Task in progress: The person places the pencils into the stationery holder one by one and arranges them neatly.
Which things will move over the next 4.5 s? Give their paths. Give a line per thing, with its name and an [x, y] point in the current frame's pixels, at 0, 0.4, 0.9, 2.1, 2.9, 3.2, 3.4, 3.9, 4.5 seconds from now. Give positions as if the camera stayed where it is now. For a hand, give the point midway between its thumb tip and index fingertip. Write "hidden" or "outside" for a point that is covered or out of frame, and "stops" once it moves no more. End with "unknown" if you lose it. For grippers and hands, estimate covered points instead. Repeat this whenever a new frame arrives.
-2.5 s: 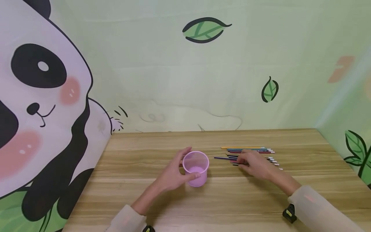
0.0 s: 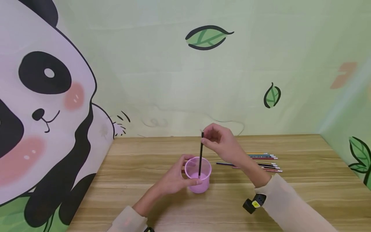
black pencil: [201, 155] [199, 163] stops
right hand: [199, 137] [196, 145] [196, 146] [217, 150] [230, 165] [230, 166] [230, 167] [230, 168] [230, 153]

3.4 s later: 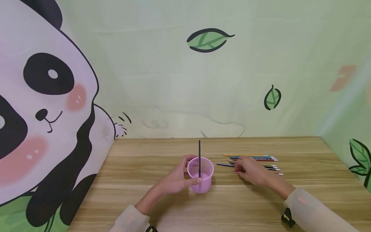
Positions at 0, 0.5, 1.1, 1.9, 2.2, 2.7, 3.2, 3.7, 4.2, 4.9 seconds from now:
red striped pencil: [259, 173] [259, 176] [256, 173] [220, 144] [210, 150] [205, 162] [204, 164] stops
right hand: [230, 168] [230, 169] [231, 154] [218, 128] [210, 133] [203, 144] [201, 144] [200, 145] [206, 145] [216, 162]

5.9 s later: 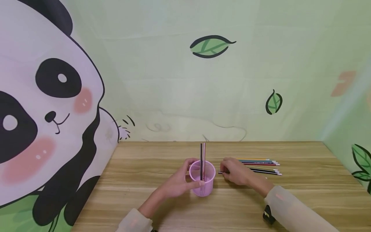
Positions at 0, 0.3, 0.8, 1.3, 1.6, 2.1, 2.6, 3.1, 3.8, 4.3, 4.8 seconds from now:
dark blue striped pencil: [243, 175] [243, 177] [242, 171] [228, 147] [220, 146] [210, 162] [207, 167] [208, 166] [205, 167] stops
right hand: [218, 169] [219, 169] [220, 152] [221, 131] [218, 131] [209, 143] [205, 149] [206, 148] [215, 148] [227, 159] [229, 164]

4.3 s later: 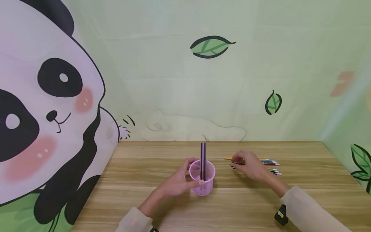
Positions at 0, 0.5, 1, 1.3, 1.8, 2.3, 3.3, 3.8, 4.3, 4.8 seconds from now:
black pencil: [257, 171] [257, 171] [258, 172] [258, 173] [258, 175] [257, 176] [219, 150] [210, 152] [204, 166] [205, 166]
right hand: [227, 159] [229, 164] [229, 166] [228, 169] [229, 169] [229, 161] [216, 130] [210, 132] [201, 146] [202, 146]

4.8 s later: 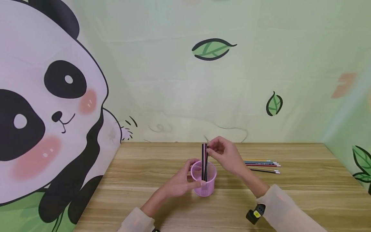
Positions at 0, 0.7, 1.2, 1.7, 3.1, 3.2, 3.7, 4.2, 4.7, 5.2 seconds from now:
black striped pencil: [256, 170] [256, 170] [256, 170] [256, 170] [259, 178] [258, 178] [256, 174] [242, 164] [222, 151] [214, 162]
right hand: [204, 147] [216, 148] [228, 159] [229, 164] [229, 169] [228, 168] [229, 157] [226, 143] [221, 131] [212, 142]

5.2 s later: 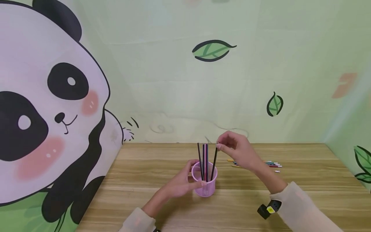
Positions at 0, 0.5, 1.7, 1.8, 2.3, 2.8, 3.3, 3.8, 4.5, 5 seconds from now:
tan pencil: [256, 169] [256, 169] [256, 169] [256, 169] [256, 169] [256, 169] [257, 171] [260, 178] [257, 180] [252, 177]
right hand: [213, 143] [209, 149] [222, 154] [224, 155] [229, 161] [229, 164] [229, 168] [230, 168] [228, 165] [227, 156]

